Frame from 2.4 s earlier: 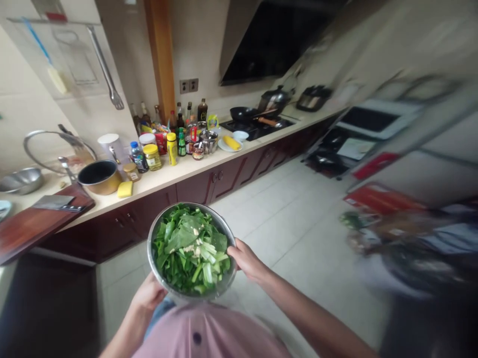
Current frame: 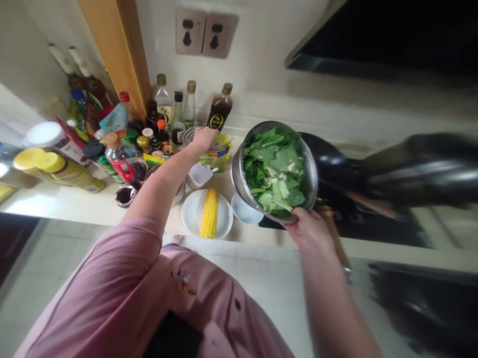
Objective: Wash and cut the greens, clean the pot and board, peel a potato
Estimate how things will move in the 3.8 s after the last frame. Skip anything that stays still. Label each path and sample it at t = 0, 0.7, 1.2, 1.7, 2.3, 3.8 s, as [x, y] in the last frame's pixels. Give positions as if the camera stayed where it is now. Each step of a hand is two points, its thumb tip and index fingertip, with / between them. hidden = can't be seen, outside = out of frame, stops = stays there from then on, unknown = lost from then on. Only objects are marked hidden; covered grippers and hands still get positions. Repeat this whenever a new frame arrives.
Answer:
steel bowl of chopped greens: [275, 171] [241, 144] [243, 148] [241, 151] [240, 148] [239, 146]
yellow-green seasoning packet: [217, 151] [200, 146] [203, 148] [206, 145] [201, 147] [203, 149]
left hand: [211, 138]/[217, 135] [187, 150]/[192, 138] [190, 153]/[194, 138] [197, 153]/[201, 137] [189, 155]/[196, 136] [193, 153]/[198, 137]
right hand: [286, 210]/[294, 205] [248, 167]/[248, 162] [248, 168]/[249, 165] [246, 173]/[250, 169] [241, 170]/[242, 167] [250, 162]/[246, 167]

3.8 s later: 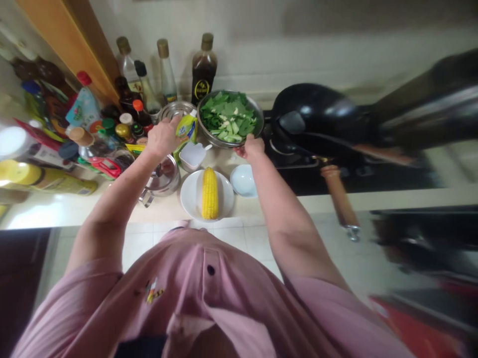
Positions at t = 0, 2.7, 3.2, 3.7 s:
steel bowl of chopped greens: [230, 117] [254, 126] stops
yellow-green seasoning packet: [186, 129] [201, 150] stops
white plate with corn cob: [208, 194] [314, 303] outside outside
left hand: [178, 136]/[181, 115] [275, 280]/[277, 268] [397, 355]/[370, 317] outside
right hand: [244, 133]/[240, 139] [319, 316]/[311, 311] outside outside

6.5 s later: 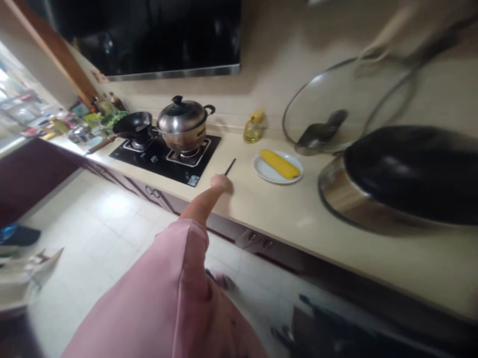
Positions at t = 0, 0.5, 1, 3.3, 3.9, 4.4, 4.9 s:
small white bowl: [95, 142] [95, 142] [95, 142] [33, 155] [27, 144] [39, 148] [39, 151]
pair of black chopsticks: [229, 168] [197, 190] [76, 233] outside [15, 155] [33, 155] hidden
left hand: [231, 190]/[229, 182] [193, 207]/[192, 209] [86, 232]/[83, 237] [5, 170]/[11, 177] [16, 155]/[20, 156] [35, 156]/[36, 158] [43, 154]/[41, 157]

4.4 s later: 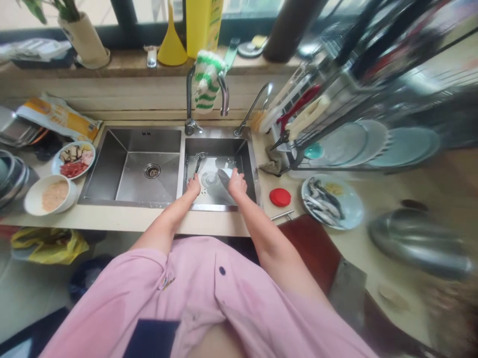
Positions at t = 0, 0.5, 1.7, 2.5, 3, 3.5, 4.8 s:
small white bowl: [226, 180] [216, 177] [218, 166] [216, 171] [216, 169] [214, 178] [219, 174]
left hand: [199, 180]/[196, 176] [214, 186]/[205, 177] [215, 177]/[215, 178] [215, 185]/[222, 184] [210, 180]/[214, 182] [206, 179]/[201, 178] [216, 189]/[220, 186]
right hand: [231, 179]/[232, 172] [217, 188]/[216, 183] [223, 174]/[226, 166] unknown

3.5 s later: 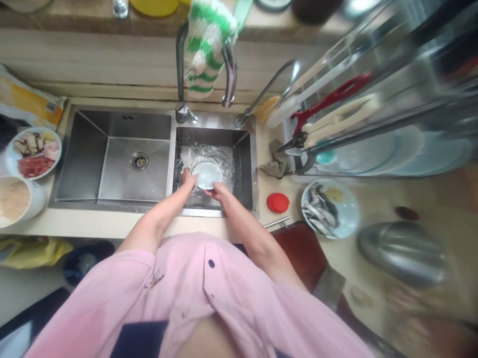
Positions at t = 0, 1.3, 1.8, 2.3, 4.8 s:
left hand: [198, 174]/[193, 172] [210, 187]/[213, 183] [210, 191]/[222, 183] [206, 181]/[210, 178] [210, 183]/[208, 178]

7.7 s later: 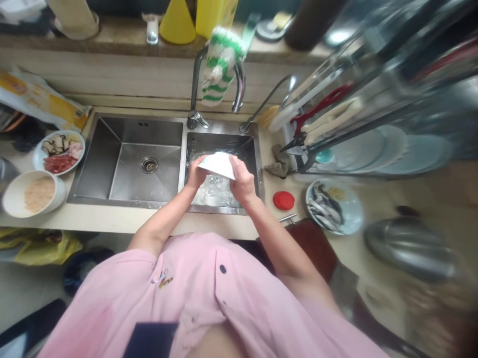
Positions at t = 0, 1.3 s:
small white bowl: [218, 165] [211, 157]
left hand: [212, 162]/[212, 157] [197, 159]/[200, 155]
right hand: [232, 172]/[226, 156] [221, 166]/[230, 166]

